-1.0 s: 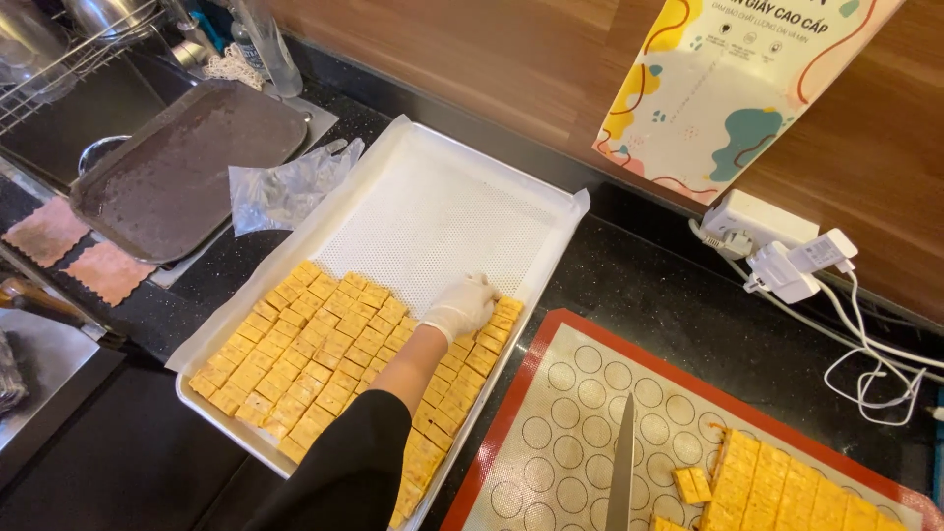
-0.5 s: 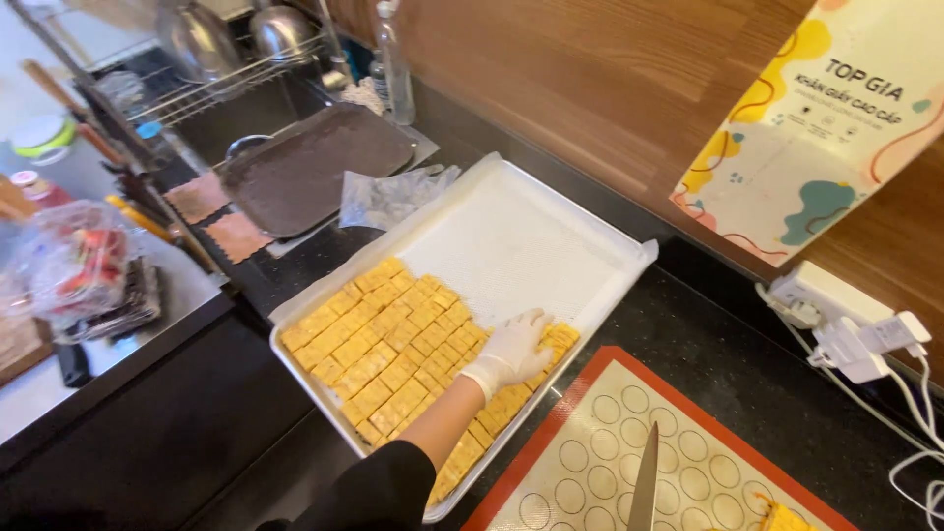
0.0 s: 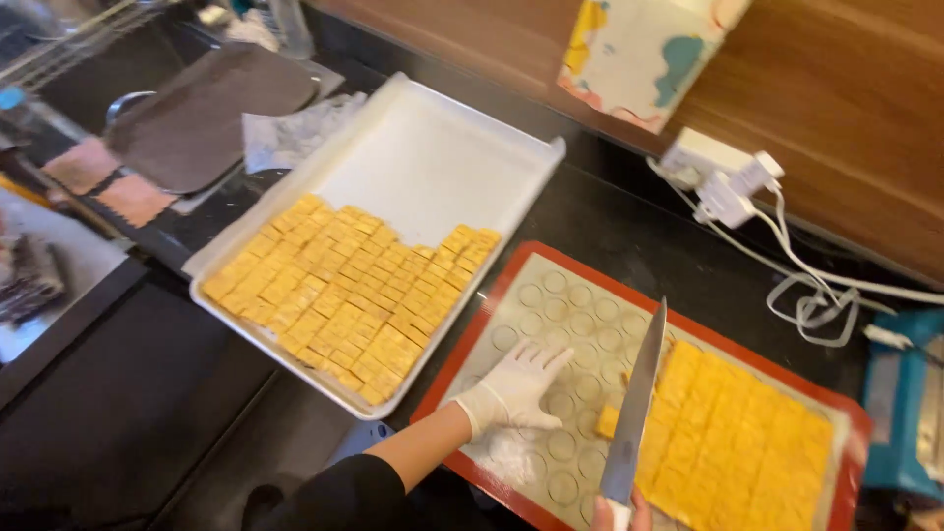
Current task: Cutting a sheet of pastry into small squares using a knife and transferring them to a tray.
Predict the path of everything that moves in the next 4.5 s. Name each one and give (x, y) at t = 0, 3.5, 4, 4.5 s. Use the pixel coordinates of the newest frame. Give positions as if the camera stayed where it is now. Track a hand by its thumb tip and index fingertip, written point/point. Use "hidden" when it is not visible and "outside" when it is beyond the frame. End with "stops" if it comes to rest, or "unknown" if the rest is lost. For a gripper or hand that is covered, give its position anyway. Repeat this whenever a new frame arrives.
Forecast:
kitchen knife with white handle: (633, 416) hidden hidden (560, 408)
left hand: (560, 429)/(571, 351) (433, 239)/(445, 215) (420, 243)/(423, 218) (523, 314)/(536, 295)

